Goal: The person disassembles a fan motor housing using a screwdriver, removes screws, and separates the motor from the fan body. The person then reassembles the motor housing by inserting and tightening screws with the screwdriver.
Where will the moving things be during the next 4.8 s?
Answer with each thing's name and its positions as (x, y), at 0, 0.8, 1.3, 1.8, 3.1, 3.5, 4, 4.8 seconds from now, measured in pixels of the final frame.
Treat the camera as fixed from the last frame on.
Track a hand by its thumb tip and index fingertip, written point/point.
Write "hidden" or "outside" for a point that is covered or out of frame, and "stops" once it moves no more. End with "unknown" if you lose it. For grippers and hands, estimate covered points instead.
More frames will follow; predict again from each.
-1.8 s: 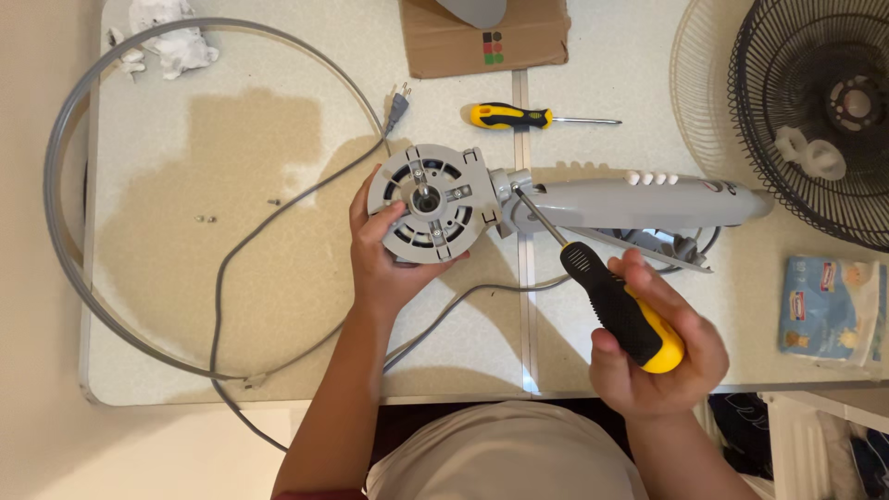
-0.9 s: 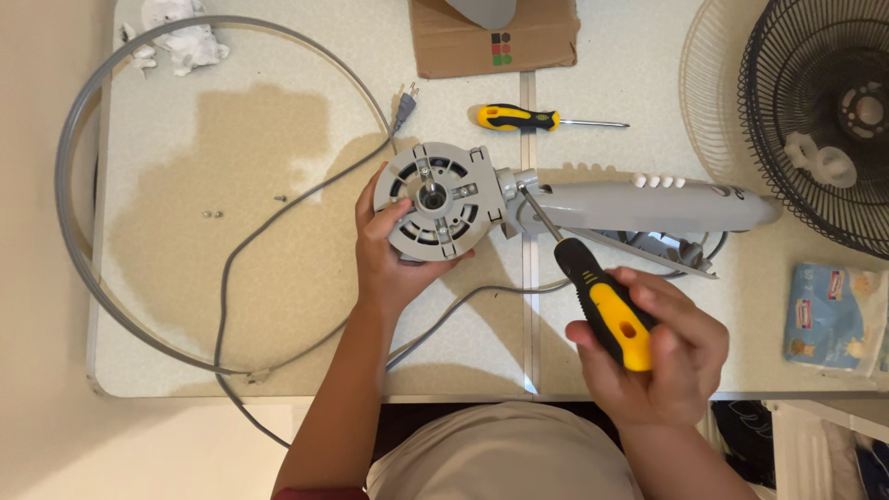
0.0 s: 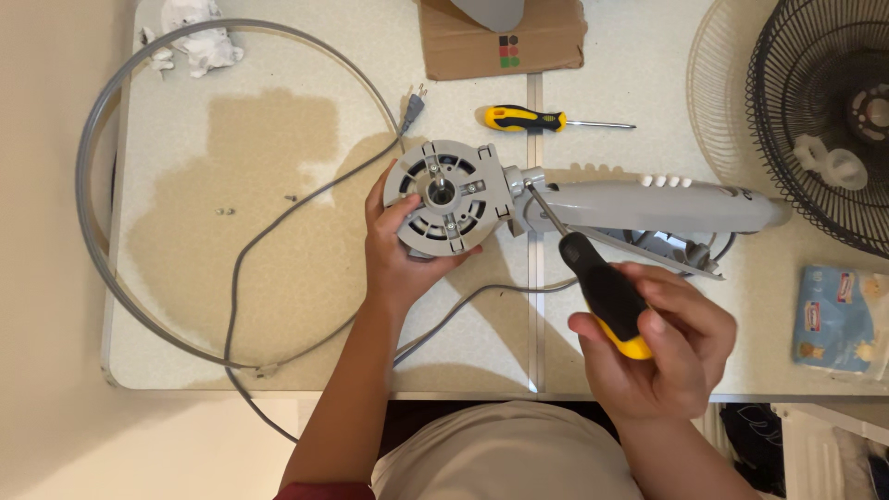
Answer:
large black and yellow screwdriver: (593, 278) (603, 276) (609, 271) (606, 265) (600, 274) (597, 274) (608, 265) (599, 273)
right hand: (579, 323)/(654, 315) (596, 315)/(678, 305) (597, 306)/(668, 313) (594, 304)/(692, 290) (586, 314)/(674, 308) (586, 315)/(671, 303) (604, 297)/(702, 311) (588, 308)/(663, 301)

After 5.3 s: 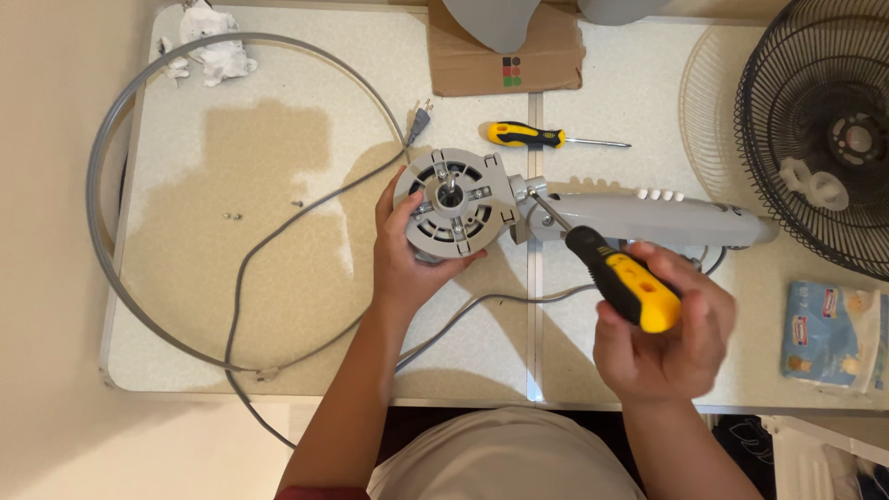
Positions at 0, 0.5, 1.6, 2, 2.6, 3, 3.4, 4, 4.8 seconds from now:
large black and yellow screwdriver: (608, 267) (619, 263) (617, 261) (630, 256) (633, 262) (655, 262) (715, 247) (668, 260) (574, 290)
right hand: (602, 310)/(677, 285) (611, 308)/(693, 290) (620, 302)/(702, 277) (648, 303)/(744, 271) (662, 305)/(731, 288) (696, 303)/(765, 301) (807, 268)/(859, 241) (738, 259)/(772, 232) (616, 307)/(637, 289)

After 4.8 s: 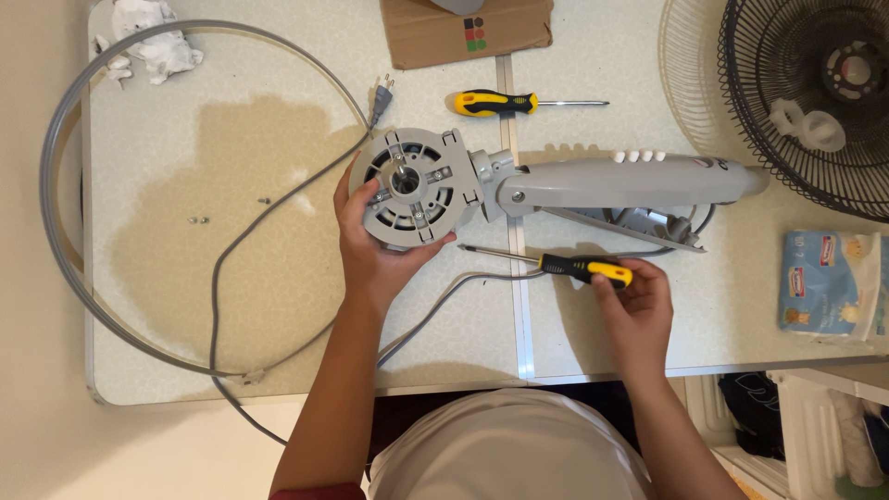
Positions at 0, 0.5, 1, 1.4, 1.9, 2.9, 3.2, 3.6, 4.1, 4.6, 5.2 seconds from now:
long gray plastic cover panel: (625, 229) (625, 229) (625, 229) (676, 239) (682, 243) (684, 244) (689, 244) (687, 241) (678, 220) (654, 193) (539, 141)
left hand: (453, 238)/(374, 182) (453, 242)/(365, 173) (450, 242)/(363, 173) (446, 242)/(368, 170) (441, 240)/(365, 162) (444, 242)/(372, 164) (442, 243)/(369, 165) (443, 242)/(370, 165) (445, 254)/(362, 179) (450, 251)/(365, 177) (390, 242)/(370, 200)
right hand: (599, 278)/(619, 258) (589, 290)/(596, 262) (533, 238)/(554, 150) (522, 221)/(514, 159) (520, 216)/(517, 158) (518, 226)/(496, 143) (522, 226)/(500, 147) (521, 227)/(500, 145) (524, 227)/(498, 156) (521, 225)/(502, 142) (521, 235)/(514, 169)

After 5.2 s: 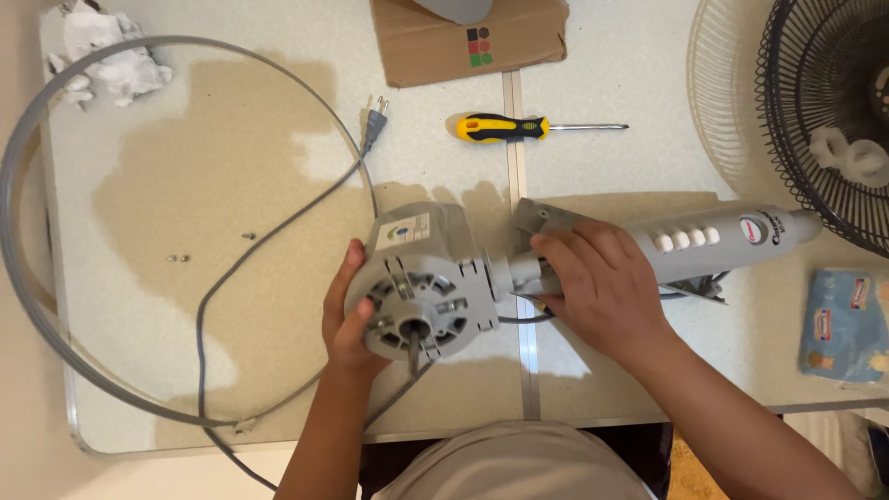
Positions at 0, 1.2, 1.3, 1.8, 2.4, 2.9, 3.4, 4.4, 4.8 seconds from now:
large black and yellow screwdriver: (567, 313) (567, 313) (567, 313) (567, 313) (567, 313) (567, 313) (567, 313) (558, 338) (553, 354)
gray fan body with motor: (545, 272) (548, 284) (548, 283) (547, 253) (539, 221) (545, 214) (538, 207) (529, 232) (529, 232)
long gray plastic cover panel: (576, 225) (584, 218) (583, 215) (624, 294) stops
small metal screw: (489, 323) (489, 323) (489, 323) (489, 323) (489, 323) hidden hidden (475, 357) (422, 362)
left hand: (389, 305)/(366, 258) (408, 331)/(384, 281) (409, 329)/(392, 292) (437, 294)/(391, 258) (456, 267)/(367, 181) (447, 228)/(377, 164) (434, 208)/(374, 160) (449, 348)/(446, 308) (408, 360)/(411, 320)
right hand: (539, 296)/(538, 237) (546, 313)/(539, 272) (547, 311)/(540, 270) (539, 264)/(531, 211) (522, 346)/(517, 329) (481, 297)/(484, 292) (479, 303)/(482, 300) (466, 379)/(478, 359) (419, 385)/(417, 363)

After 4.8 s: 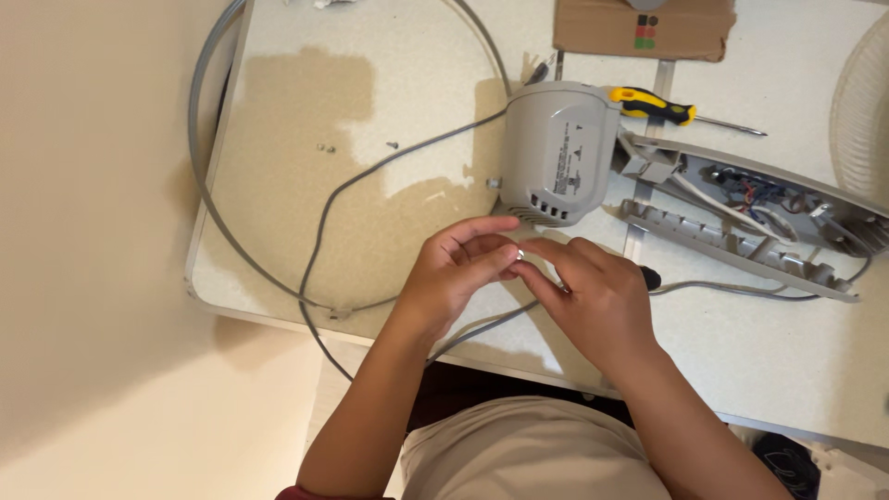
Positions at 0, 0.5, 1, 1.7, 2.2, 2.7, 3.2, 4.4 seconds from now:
large black and yellow screwdriver: (647, 278) hidden hidden (629, 241) (716, 301) (681, 291) (724, 320) (671, 292)
small metal screw: (520, 256) (434, 229) (366, 208) (372, 185) stops
left hand: (508, 250)/(515, 223) (387, 214)/(373, 180) (368, 212)/(356, 166) (476, 245)/(479, 215) (524, 253)/(530, 227) (549, 267)/(557, 245) (549, 268)/(559, 247) (524, 217)/(485, 129)
right hand: (518, 267)/(527, 239) (546, 259)/(567, 205) (546, 260)/(571, 195) (616, 253)/(627, 213) (774, 276)/(772, 244) (708, 291)/(698, 272) (719, 306)/(744, 290) (683, 307)/(705, 287)

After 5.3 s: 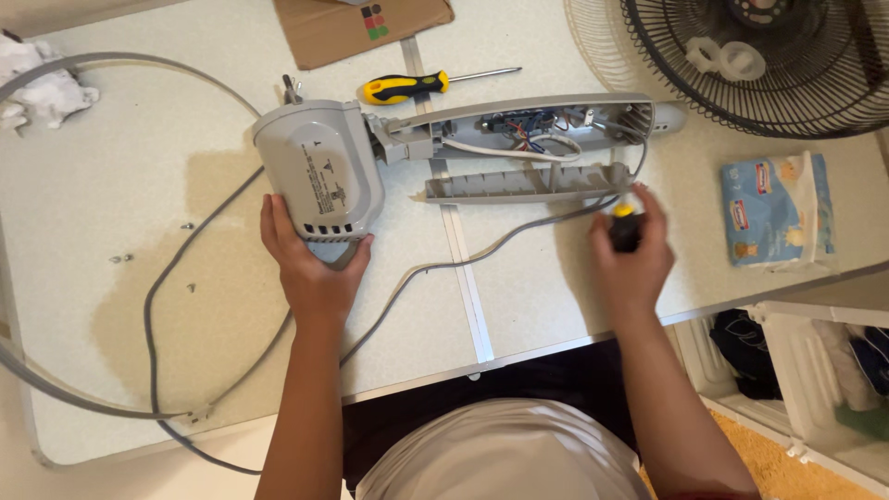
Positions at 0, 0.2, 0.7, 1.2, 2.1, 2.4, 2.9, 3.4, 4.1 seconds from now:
large black and yellow screwdriver: (625, 217) (649, 187) (659, 163) (663, 160) (684, 163) (682, 183) (578, 218) (588, 200) (661, 73)
gray fan body with motor: (422, 137) (422, 137) (422, 137) (422, 137) (422, 137) (422, 137) (439, 147) stops
left hand: (371, 241)/(276, 197) (370, 239)/(274, 197) (368, 238)/(272, 194) (370, 238)/(275, 194) (375, 239)/(280, 190) (369, 255)/(273, 188) (304, 178)/(261, 165) (334, 154)/(278, 133) (326, 177)/(258, 137)
right hand: (596, 219)/(633, 190) (621, 199)/(646, 178) (631, 173)/(629, 177) (642, 164)/(638, 174) (656, 169)/(654, 165) (644, 193)/(647, 183) (553, 239)/(553, 219) (562, 217)/(573, 210) (642, 100)/(653, 96)

